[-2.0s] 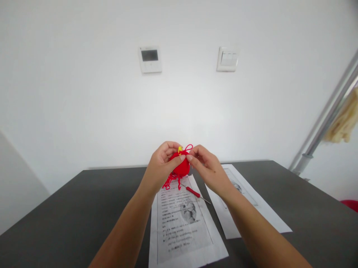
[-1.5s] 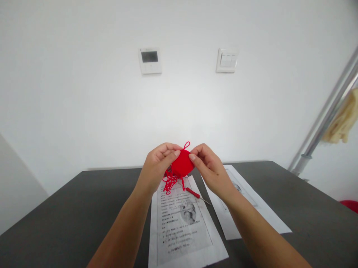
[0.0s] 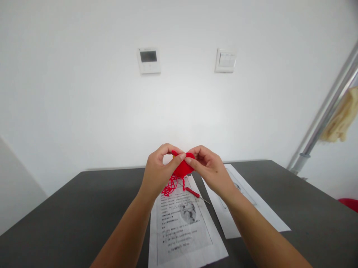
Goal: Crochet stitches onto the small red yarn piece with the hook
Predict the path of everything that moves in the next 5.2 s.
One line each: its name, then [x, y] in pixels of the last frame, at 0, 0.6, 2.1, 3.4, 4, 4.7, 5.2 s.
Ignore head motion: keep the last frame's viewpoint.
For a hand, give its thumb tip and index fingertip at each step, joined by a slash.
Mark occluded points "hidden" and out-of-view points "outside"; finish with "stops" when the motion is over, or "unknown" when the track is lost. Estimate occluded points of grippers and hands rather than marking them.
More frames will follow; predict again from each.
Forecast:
red crocheted piece with yellow stitch marker: [183, 165] [184, 164] [186, 165] [181, 168] [184, 173] [185, 175] [185, 166]
left hand: [183, 155]/[182, 157] [183, 154]/[184, 155] [183, 153]/[181, 158] [181, 146]/[175, 165] [188, 148]/[183, 169] [190, 154]/[179, 168] [180, 151]/[174, 168]
right hand: [185, 158]/[187, 159] [189, 154]/[187, 156] [190, 153]/[186, 157] [184, 161]/[183, 166] [191, 154]/[193, 174] [189, 157]/[195, 175] [186, 156]/[188, 169]

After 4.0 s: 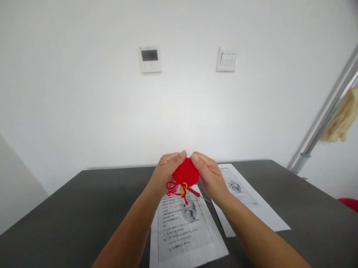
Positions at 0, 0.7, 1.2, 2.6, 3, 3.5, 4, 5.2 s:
red crocheted piece with yellow stitch marker: [186, 172] [187, 174] [186, 165] [182, 170] [180, 163] [186, 166] [186, 167] [189, 153]
left hand: [190, 148]/[185, 168] [192, 154]/[180, 167] [182, 150]/[176, 167] [183, 152]/[173, 168] [180, 147]/[174, 165] [185, 153]/[180, 168] [191, 151]/[184, 169] [195, 154]/[184, 171]
right hand: [193, 153]/[195, 173] [191, 157]/[196, 174] [188, 156]/[190, 168] [186, 162]/[190, 174] [189, 157]/[191, 161] [188, 156]/[193, 168] [194, 152]/[199, 170] [192, 152]/[192, 169]

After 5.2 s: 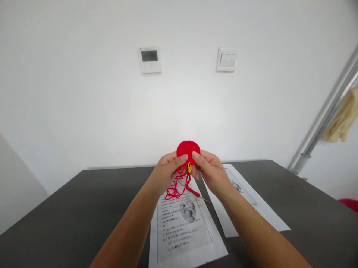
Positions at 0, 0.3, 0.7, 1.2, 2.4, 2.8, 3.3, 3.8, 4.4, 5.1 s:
red crocheted piece with yellow stitch marker: [188, 153] [187, 154] [190, 162] [188, 164] [189, 167] [188, 169] [183, 165] [183, 164] [181, 162] [185, 161]
left hand: [194, 153]/[183, 170] [194, 161]/[191, 170] [194, 171]/[187, 174] [188, 163]/[187, 169] [186, 153]/[177, 170] [186, 157]/[185, 167] [181, 150]/[178, 163] [179, 150]/[175, 165] [180, 147]/[176, 163] [180, 150]/[177, 166]
right hand: [191, 152]/[191, 168] [188, 152]/[187, 164] [187, 157]/[190, 164] [190, 153]/[191, 167] [197, 145]/[196, 166] [189, 155]/[191, 166] [189, 155]/[184, 160] [188, 155]/[186, 157] [189, 154]/[185, 160] [189, 151]/[194, 168]

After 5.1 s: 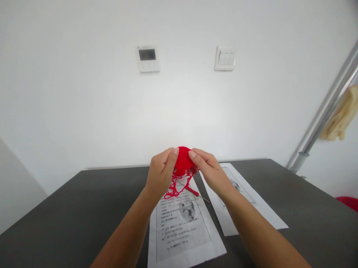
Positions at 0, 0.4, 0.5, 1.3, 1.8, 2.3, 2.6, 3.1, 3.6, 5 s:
left hand: [178, 150]/[175, 166] [180, 149]/[180, 163] [177, 148]/[178, 162] [188, 151]/[182, 156] [188, 153]/[184, 161] [188, 154]/[184, 163] [189, 154]/[183, 164] [190, 155]/[185, 165] [189, 157]/[184, 167] [190, 161]/[187, 164]
right hand: [187, 151]/[192, 167] [194, 146]/[195, 167] [191, 149]/[193, 167] [189, 159]/[193, 168] [189, 162]/[194, 168] [190, 162]/[193, 168] [190, 162]/[194, 169] [190, 161]/[194, 169] [190, 161]/[194, 170] [193, 161]/[196, 170]

